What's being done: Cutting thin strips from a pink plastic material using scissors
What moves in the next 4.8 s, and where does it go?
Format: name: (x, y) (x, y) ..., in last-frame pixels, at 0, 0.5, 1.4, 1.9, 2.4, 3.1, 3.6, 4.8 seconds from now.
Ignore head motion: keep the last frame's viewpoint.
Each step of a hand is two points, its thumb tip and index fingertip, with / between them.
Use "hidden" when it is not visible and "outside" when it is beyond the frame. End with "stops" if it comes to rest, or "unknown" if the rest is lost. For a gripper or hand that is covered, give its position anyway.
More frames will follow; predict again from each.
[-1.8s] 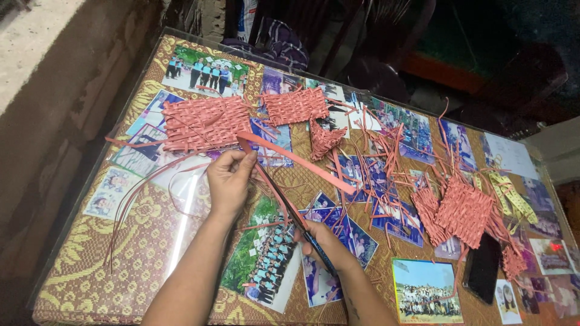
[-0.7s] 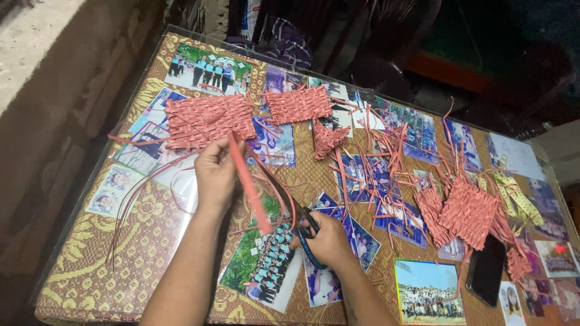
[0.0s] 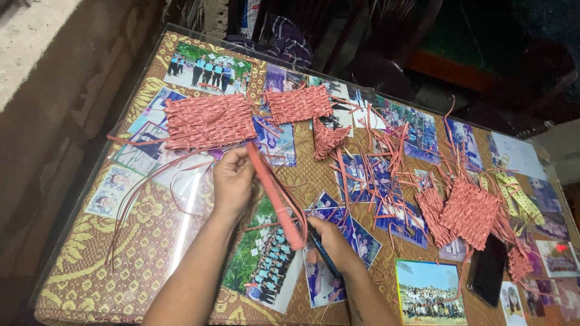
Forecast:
black-handled scissors: (312, 235) (311, 233) (301, 222) (304, 223) (308, 235) (318, 247) (301, 227) (304, 235)
long pink plastic strip: (261, 172) (265, 159) (227, 168) (216, 172) (255, 177) (259, 175) (258, 167) (244, 162)
left hand: (256, 157)/(257, 152) (258, 154)/(259, 151) (251, 149)/(243, 138) (243, 148)/(243, 142) (252, 154)/(250, 146) (248, 153)/(249, 147) (248, 153)/(247, 148) (238, 151)/(235, 156)
right hand: (298, 256)/(295, 231) (309, 254)/(304, 240) (286, 246)/(310, 224) (294, 250)/(308, 234) (313, 254)/(295, 239) (299, 246)/(302, 245) stops

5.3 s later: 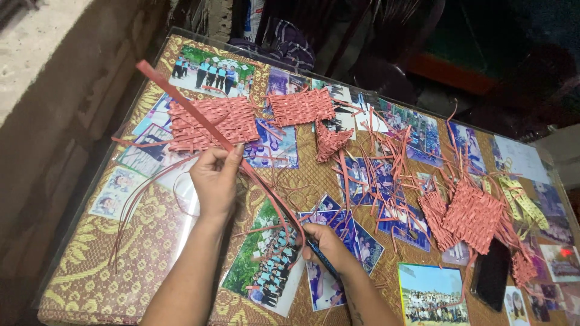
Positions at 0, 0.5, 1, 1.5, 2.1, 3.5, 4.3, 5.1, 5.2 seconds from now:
black-handled scissors: (307, 238) (308, 240) (308, 236) (307, 236) (309, 239) (305, 231) (301, 227) stops
long pink plastic strip: (231, 149) (246, 157) (242, 157) (247, 159) (248, 159) (255, 160) stops
left hand: (240, 149)/(234, 160) (254, 158)/(248, 169) (251, 156)/(246, 168) (256, 158)/(253, 173) (256, 157)/(250, 171) (256, 159)/(255, 161) (250, 155)/(250, 159) (245, 153)/(245, 153) (249, 155)/(249, 156)
right hand: (304, 253)/(300, 247) (304, 258)/(298, 246) (296, 252)/(299, 249) (313, 256)/(299, 247) (298, 252)/(292, 236) (308, 243)/(295, 227) (308, 250)/(300, 245) (319, 258)/(295, 245) (321, 261)/(295, 245)

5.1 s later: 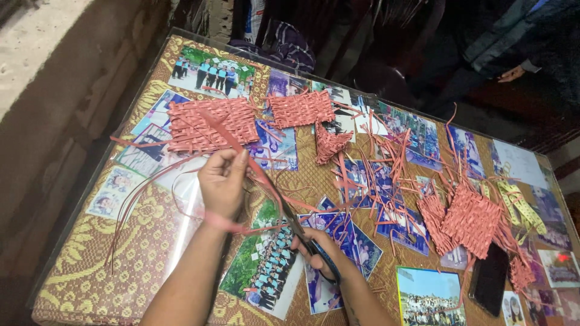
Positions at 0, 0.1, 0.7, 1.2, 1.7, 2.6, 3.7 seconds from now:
long pink plastic strip: (255, 167) (256, 166) (256, 168) (260, 173) (257, 168) (263, 184) (264, 190)
left hand: (245, 154)/(245, 155) (249, 157)/(248, 158) (253, 159)/(250, 160) (254, 160)/(251, 164) (245, 156)/(246, 154) (250, 160)/(245, 161) (234, 151)/(211, 128)
right hand: (317, 262)/(293, 248) (319, 264)/(294, 248) (309, 257)/(298, 252) (290, 254)/(291, 241) (313, 259)/(288, 237) (313, 263)/(292, 252) (296, 254)/(297, 253)

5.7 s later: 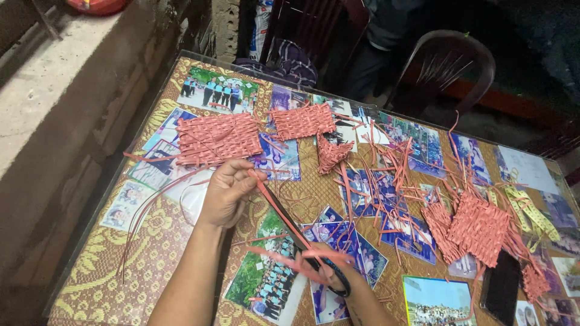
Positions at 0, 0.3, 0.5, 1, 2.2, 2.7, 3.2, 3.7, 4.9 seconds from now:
black-handled scissors: (306, 248) (308, 247) (308, 246) (310, 246) (307, 244) (296, 244) (372, 206) (412, 214) (401, 205)
long pink plastic strip: (283, 216) (288, 221) (287, 223) (294, 229) (296, 228) (276, 240) (303, 251) (329, 261) (330, 182)
left hand: (256, 180)/(252, 166) (255, 182)/(251, 169) (254, 182)/(251, 169) (271, 190)/(272, 173) (272, 195)/(274, 179) (243, 185)/(243, 171) (216, 196)/(209, 179) (324, 263)/(333, 241) (321, 194)/(318, 197)
right hand: (325, 248)/(298, 248) (306, 262)/(301, 266) (306, 270)/(305, 267) (329, 269)/(299, 263) (321, 263)/(301, 264) (294, 255)/(291, 252) (365, 217)/(354, 213) (390, 211)/(388, 221) (376, 209)/(374, 215)

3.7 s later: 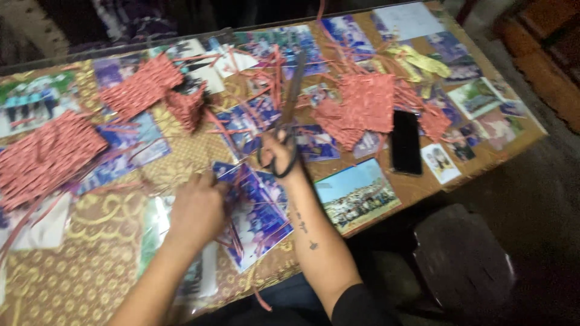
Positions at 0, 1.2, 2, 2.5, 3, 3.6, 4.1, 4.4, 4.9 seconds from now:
black-handled scissors: (285, 125) (273, 122) (212, 148) (224, 155) (172, 206) (161, 227) (161, 229) (146, 227) (152, 226)
long pink plastic strip: (231, 213) (171, 140) (174, 179) (195, 190) outside outside outside outside outside
left hand: (227, 217)/(225, 192) (168, 158)/(169, 163) (189, 185)/(185, 177) (193, 205)/(190, 204) (30, 183)/(30, 185) (2, 178)/outside (29, 178)/(29, 187) (41, 177)/(41, 185) (42, 178)/(48, 186)
right hand: (262, 134)/(266, 144) (251, 139)/(255, 145) (176, 169)/(191, 158) (194, 171)/(205, 161) (169, 230)/(173, 214) (162, 255)/(166, 238) (164, 228)/(161, 241) (165, 251)/(157, 241) (169, 251)/(160, 237)

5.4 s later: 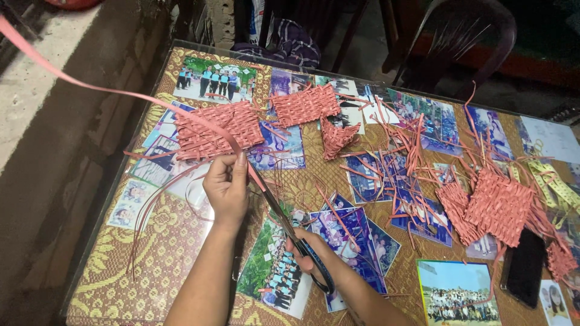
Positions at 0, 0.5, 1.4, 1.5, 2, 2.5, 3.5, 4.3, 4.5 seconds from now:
long pink plastic strip: (163, 104) (168, 100) (182, 124) (189, 127) (206, 137) (203, 138) (199, 144) (205, 125) (206, 124)
left hand: (242, 157)/(244, 165) (240, 157)/(243, 165) (217, 151)/(216, 150) (224, 152)/(222, 153) (236, 155)/(233, 160) (233, 156)/(230, 164) (213, 149)/(212, 142) (236, 155)/(228, 137) (236, 155)/(228, 138)
right hand: (303, 259)/(288, 251) (287, 249)/(289, 251) (292, 258)/(290, 254) (292, 257)/(290, 254) (291, 261)/(289, 251) (289, 260)/(289, 255) (292, 261)/(292, 256) stops

